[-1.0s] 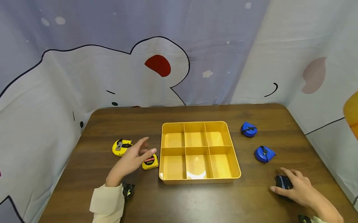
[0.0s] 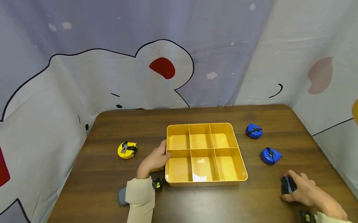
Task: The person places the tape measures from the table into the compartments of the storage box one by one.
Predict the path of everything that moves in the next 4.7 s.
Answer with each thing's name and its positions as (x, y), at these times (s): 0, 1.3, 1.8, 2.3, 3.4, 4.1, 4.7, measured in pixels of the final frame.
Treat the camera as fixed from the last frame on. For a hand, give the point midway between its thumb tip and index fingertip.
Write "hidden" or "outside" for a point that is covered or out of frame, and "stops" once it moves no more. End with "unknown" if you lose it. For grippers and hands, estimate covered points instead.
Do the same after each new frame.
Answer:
dark navy tape measure: (290, 185) (251, 155) (236, 156) (225, 161) (222, 166) (221, 168) (226, 170)
right hand: (279, 183) (242, 155) (228, 156) (219, 160) (217, 164) (217, 166) (223, 158)

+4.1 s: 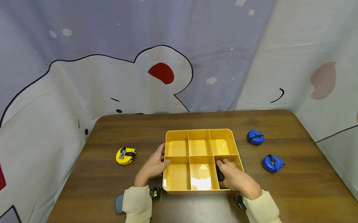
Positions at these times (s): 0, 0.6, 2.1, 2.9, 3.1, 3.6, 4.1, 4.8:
blue tape measure: (272, 164) (272, 164) (269, 163) (269, 163) (268, 161) (258, 159) (236, 165) (208, 174)
right hand: (217, 173) (223, 165) (261, 162) (260, 163) (260, 161) (249, 158) (227, 163) (199, 173)

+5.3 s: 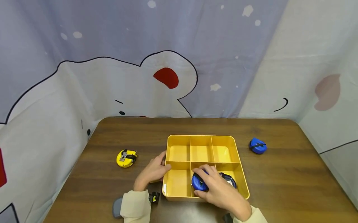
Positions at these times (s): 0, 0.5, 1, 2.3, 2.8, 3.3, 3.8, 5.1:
right hand: (192, 180) (192, 181) (193, 182) (240, 149) (251, 147) (250, 144) (247, 141) (246, 141)

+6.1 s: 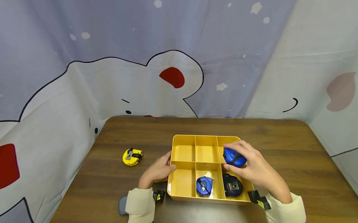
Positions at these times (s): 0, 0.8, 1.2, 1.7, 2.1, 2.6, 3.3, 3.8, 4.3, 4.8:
blue tape measure: (235, 157) (190, 179) (184, 180) (179, 182) (178, 185) (177, 186) (182, 185) stops
left hand: (176, 157) (176, 158) (177, 157) (175, 156) (175, 157) (174, 157) (177, 159) (173, 161) (171, 164) (166, 168)
right hand: (223, 156) (180, 183) (176, 182) (173, 184) (175, 185) (177, 185) (190, 180) (233, 157) (241, 156) (241, 159)

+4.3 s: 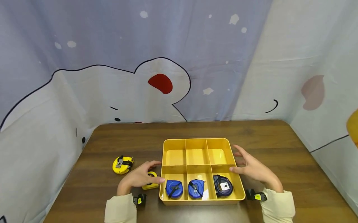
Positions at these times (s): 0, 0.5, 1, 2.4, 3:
yellow tape measure with red and black label: (150, 181) (150, 181) (153, 179) (159, 171) (170, 168)
left hand: (162, 168) (158, 173) (158, 178) (160, 171) (168, 167)

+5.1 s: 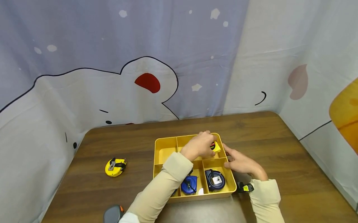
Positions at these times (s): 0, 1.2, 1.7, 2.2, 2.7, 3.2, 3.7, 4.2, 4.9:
yellow tape measure with red and black label: (214, 147) (213, 153) (208, 154) stops
left hand: (214, 149) (211, 151) (197, 149) (172, 148) (151, 152) (129, 158) (124, 163) stops

